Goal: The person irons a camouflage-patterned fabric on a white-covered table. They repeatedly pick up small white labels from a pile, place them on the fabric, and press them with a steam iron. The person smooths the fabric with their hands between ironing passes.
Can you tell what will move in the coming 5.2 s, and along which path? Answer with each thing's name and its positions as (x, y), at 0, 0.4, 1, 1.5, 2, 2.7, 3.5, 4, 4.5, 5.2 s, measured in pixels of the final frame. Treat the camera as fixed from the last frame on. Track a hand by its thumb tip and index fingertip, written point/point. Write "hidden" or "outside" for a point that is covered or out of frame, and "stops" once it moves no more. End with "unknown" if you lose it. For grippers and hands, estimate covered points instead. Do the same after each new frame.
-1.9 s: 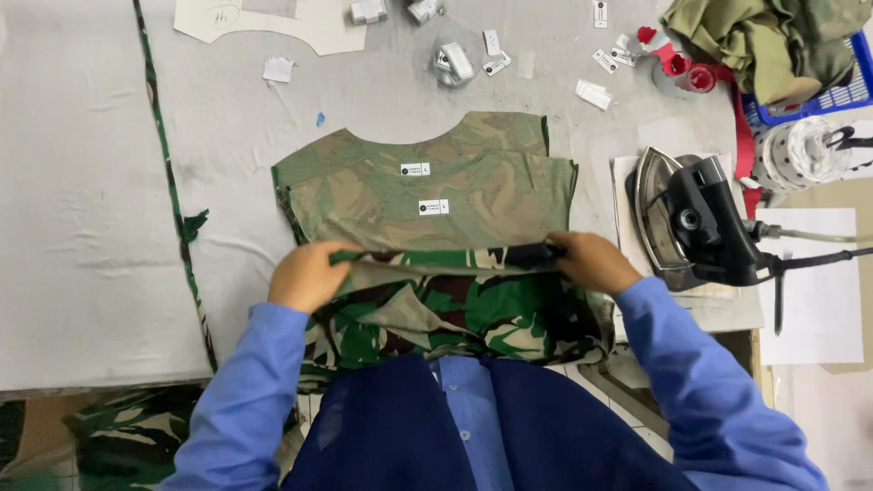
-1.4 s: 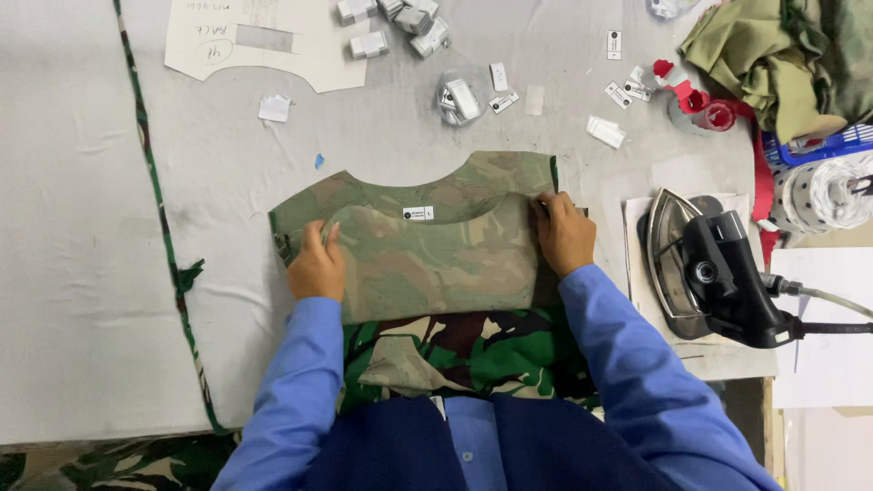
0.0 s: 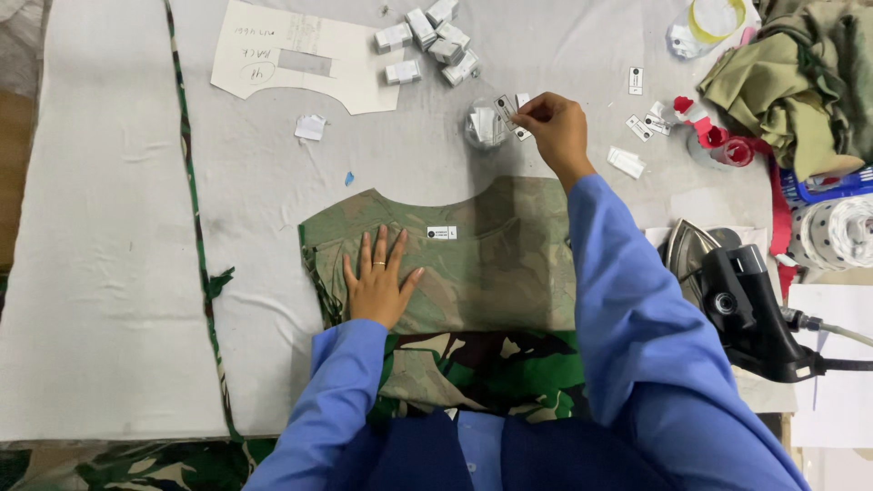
black steam iron: (737, 300) (737, 300) (737, 300) (744, 317) (535, 267) (710, 297) (728, 300) stops
camouflage fabric panel: (477, 368) (477, 368) (477, 368) (477, 368) (477, 368) (470, 378) (464, 285) (461, 284) stops
small white label: (506, 108) (469, 276) (458, 270) (458, 271) (458, 271) (458, 271) hidden hidden hidden hidden
small white label: hidden hidden hidden hidden hidden hidden hidden hidden (495, 127) (465, 261)
left hand: (422, 271)/(403, 234) (419, 273)/(378, 242) (444, 277)/(388, 235) (416, 268)/(375, 240) (340, 250)/(345, 240) (429, 362)/(420, 356) (366, 251)/(349, 239) (376, 249)/(358, 244) (423, 268)/(405, 230) (424, 274)/(388, 240)
right hand: (512, 120)/(518, 114) (482, 276)/(497, 262) (466, 275)/(497, 261) (683, 238)/(721, 233) (500, 283)/(510, 243) (697, 255)/(727, 253) (565, 238)/(560, 228) (545, 229)/(549, 228) (504, 146)/(507, 135) (482, 284)/(482, 265)

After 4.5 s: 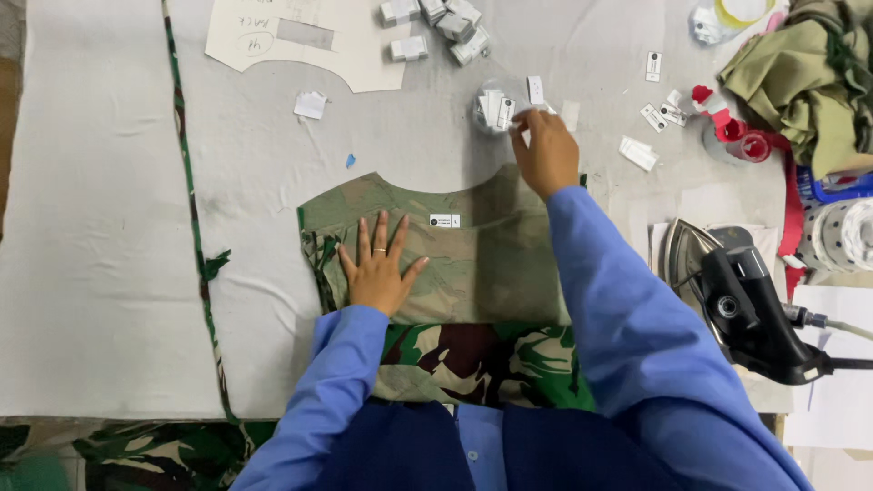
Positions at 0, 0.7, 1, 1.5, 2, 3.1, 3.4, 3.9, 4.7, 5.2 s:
black steam iron: (737, 303) (737, 303) (737, 303) (737, 303) (737, 303) (625, 275) (715, 300) (738, 307) stops
camouflage fabric panel: (471, 363) (471, 363) (471, 363) (471, 363) (471, 363) (471, 363) (464, 361) (450, 295) (458, 273) (457, 278)
small white label: (505, 113) (467, 253) (468, 252) (462, 257) (462, 257) (462, 257) (462, 257) (462, 257) hidden hidden
left hand: (424, 259)/(406, 218) (425, 265)/(389, 228) (443, 260)/(389, 219) (448, 265)/(388, 214) (446, 258)/(398, 218) (419, 368)/(410, 354) (404, 363)/(401, 354) (360, 309)/(353, 292) (380, 222)/(367, 220) (431, 265)/(419, 225)
right hand: (513, 134)/(517, 123) (484, 278)/(485, 259) (477, 258)/(504, 245) (471, 265)/(504, 246) (513, 253)/(542, 231) (601, 251)/(629, 225) (716, 257)/(749, 259) (566, 295)/(560, 279) (572, 212)/(584, 217) (504, 153)/(507, 142)

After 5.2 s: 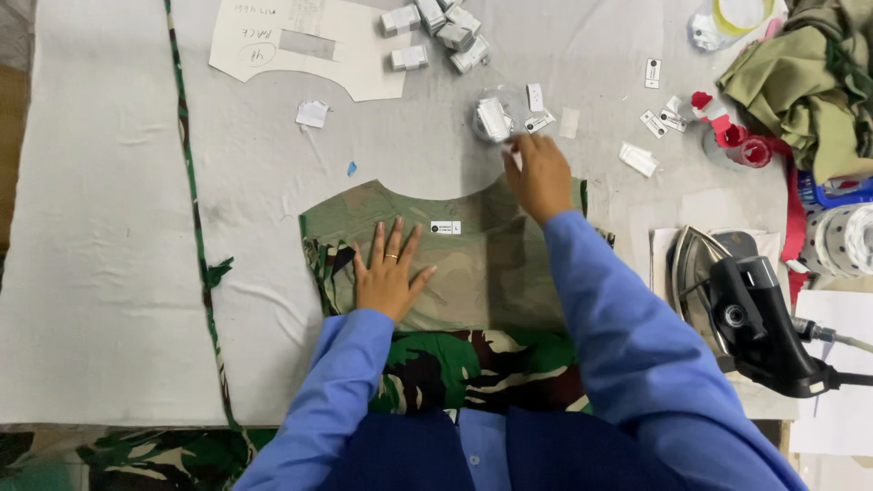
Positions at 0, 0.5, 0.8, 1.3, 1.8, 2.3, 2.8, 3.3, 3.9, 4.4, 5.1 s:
black steam iron: (743, 311) (743, 311) (743, 311) (743, 311) (743, 311) (743, 311) (731, 306) (455, 269) (727, 304) (744, 310) (744, 310)
camouflage fabric panel: (475, 368) (475, 368) (475, 368) (475, 368) (475, 368) (475, 368) (475, 368) (475, 368) (475, 368) (464, 359) (470, 335)
small white label: hidden hidden (488, 113) (465, 263) stops
left hand: (432, 270)/(420, 230) (430, 264)/(415, 225) (429, 266)/(415, 225) (425, 260)/(385, 224) (446, 273)/(388, 229) (447, 274)/(389, 229) (363, 250)/(351, 224) (346, 241)/(344, 231) (343, 238)/(342, 234) (471, 397)/(458, 370) (368, 344)/(381, 322)
right hand: (505, 157)/(508, 146) (495, 133)/(499, 116) (495, 127)/(497, 113) (480, 261)/(486, 253) (481, 272)/(513, 261) (478, 271)/(512, 261) (727, 278)/(763, 276) (416, 292)/(426, 256) (721, 264)/(749, 263) (468, 392)/(474, 380) (578, 349)/(571, 337)

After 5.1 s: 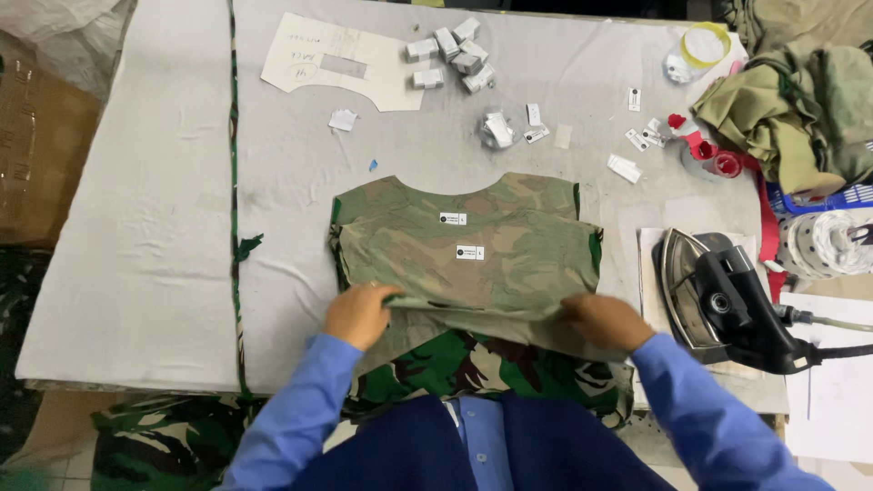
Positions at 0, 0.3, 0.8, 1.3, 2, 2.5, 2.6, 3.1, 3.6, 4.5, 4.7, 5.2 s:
black steam iron: (723, 300) (723, 300) (723, 300) (723, 300) (723, 300) (723, 300) (723, 300) (723, 300) (723, 300) (489, 247) (633, 266) (716, 294)
camouflage fabric panel: (475, 319) (469, 269) (466, 265) stops
small white label: hidden hidden hidden (497, 124) (478, 252) (468, 252) stops
left hand: (382, 309)/(395, 293) (391, 222)/(382, 222) (394, 213)/(372, 202) (430, 244)/(419, 210) (428, 247)/(394, 217) (456, 257)/(403, 216) (454, 258)/(403, 217) (456, 261)/(404, 216) (420, 243)/(391, 211) (378, 241)/(355, 211) (428, 312)/(417, 292) (450, 331)/(440, 326)
right hand: (574, 326)/(567, 317) (552, 227)/(560, 222) (549, 222)/(562, 210) (501, 132)/(503, 123) (484, 250)/(490, 238) (473, 260)/(506, 248) (473, 259)/(507, 248) (475, 259)/(507, 249) (618, 244)/(657, 227) (448, 255)/(458, 223) (612, 237)/(629, 225) (508, 322)/(527, 284)

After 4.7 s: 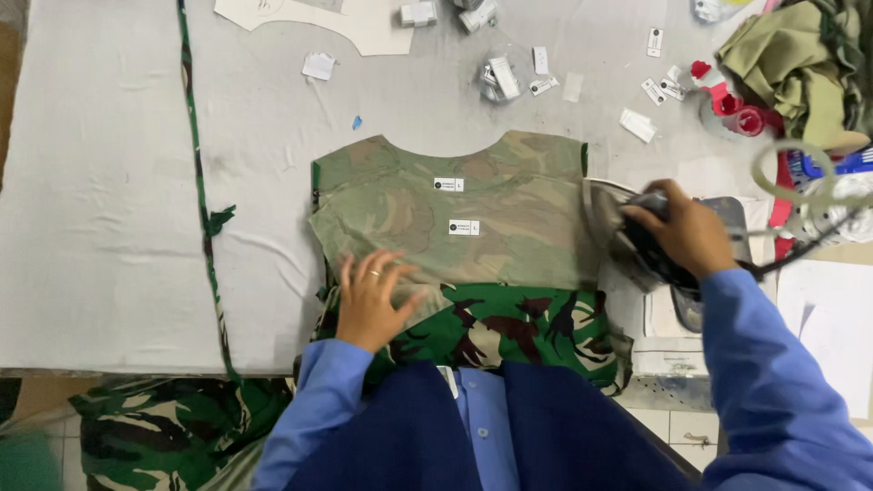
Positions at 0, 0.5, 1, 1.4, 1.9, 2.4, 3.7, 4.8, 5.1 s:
black steam iron: (644, 240) (725, 267) (725, 267) (725, 267) (725, 267) (725, 267) (725, 267) (725, 267) (710, 261)
camouflage fabric panel: (475, 325) (471, 325) (473, 300) (482, 262) (479, 236) (464, 248) stops
left hand: (425, 295)/(412, 272) (448, 314)/(437, 308) (493, 299)/(475, 269) (404, 252)/(390, 244) (387, 185)/(378, 181) (441, 241)/(448, 206) (416, 214)/(382, 182) (455, 230)/(399, 185) (387, 210)/(357, 180)
right hand: (626, 212)/(645, 196) (510, 303)/(531, 263) (501, 258)/(521, 252) (591, 232)/(604, 215) (588, 183)/(594, 178) (520, 135)/(525, 132) (484, 232)/(490, 215) (481, 225)/(512, 210) (717, 215)/(757, 206)

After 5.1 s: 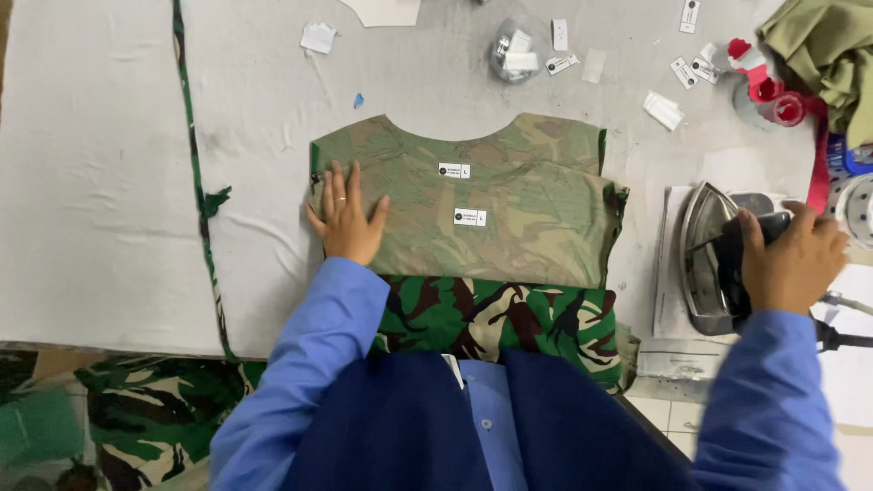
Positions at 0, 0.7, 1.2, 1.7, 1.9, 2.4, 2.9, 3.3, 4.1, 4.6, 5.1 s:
black steam iron: (730, 262) (438, 211) (735, 265) (749, 268) stops
camouflage fabric panel: (484, 321) (484, 321) (484, 321) (459, 316) (466, 311) (467, 315) (470, 330) (481, 302) (466, 230) stops
left hand: (387, 197)/(356, 164) (327, 181)/(314, 160) (338, 193)/(332, 172) (478, 351)/(467, 323) (465, 328)/(457, 323) (443, 334)/(455, 327) (398, 353)/(383, 363) (405, 283)/(392, 294) (379, 188)/(363, 178) (444, 234)/(441, 188) (431, 204)/(408, 159)
right hand: (743, 214)/(789, 207) (387, 237)/(398, 200) (736, 215)/(761, 214) (476, 335)/(479, 327) (476, 353)/(483, 329) (496, 336)/(499, 334) (547, 346)/(559, 348) (574, 340)/(589, 328) (554, 168)/(557, 165) (528, 168)/(529, 156) (533, 73)/(534, 66)

